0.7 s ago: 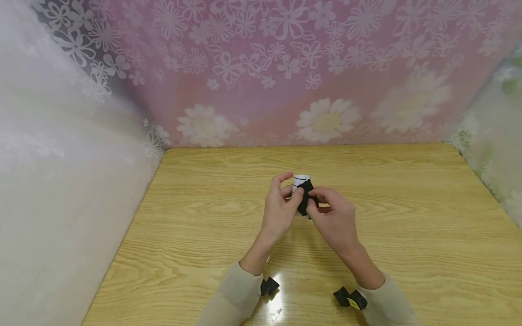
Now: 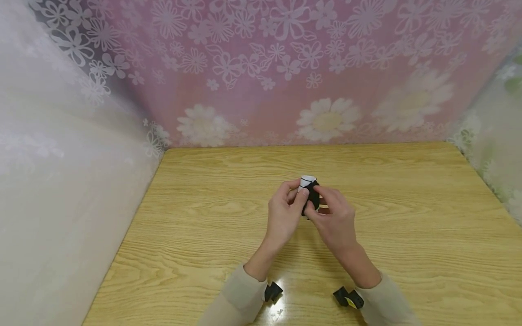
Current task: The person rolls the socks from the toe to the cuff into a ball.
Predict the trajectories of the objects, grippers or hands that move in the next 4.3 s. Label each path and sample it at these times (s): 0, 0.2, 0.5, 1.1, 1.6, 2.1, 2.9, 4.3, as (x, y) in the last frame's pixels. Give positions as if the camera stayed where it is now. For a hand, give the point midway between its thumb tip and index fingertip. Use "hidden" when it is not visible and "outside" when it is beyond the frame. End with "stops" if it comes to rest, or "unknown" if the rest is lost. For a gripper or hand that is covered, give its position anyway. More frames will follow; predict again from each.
black and white socks: (309, 195) (306, 195) (302, 199) (303, 201) (308, 206) (316, 210) (301, 195) (314, 194)
left hand: (312, 186) (315, 189) (309, 191) (309, 192) (317, 200) (320, 195) (299, 181) (314, 189)
right hand: (316, 195) (312, 197) (312, 199) (316, 199) (317, 193) (320, 199) (312, 206) (331, 193)

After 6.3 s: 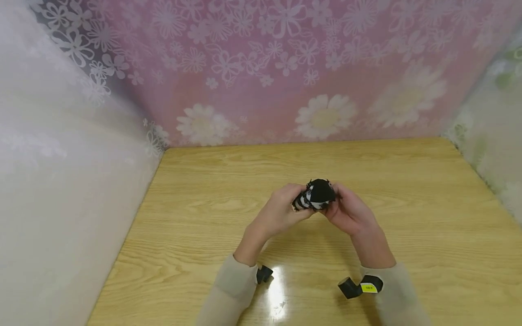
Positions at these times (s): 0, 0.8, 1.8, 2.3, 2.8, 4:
black and white socks: (315, 196) (303, 187) (311, 188) (310, 192) stops
left hand: (317, 202) (307, 193) (304, 190) (303, 183) (304, 183) (302, 187)

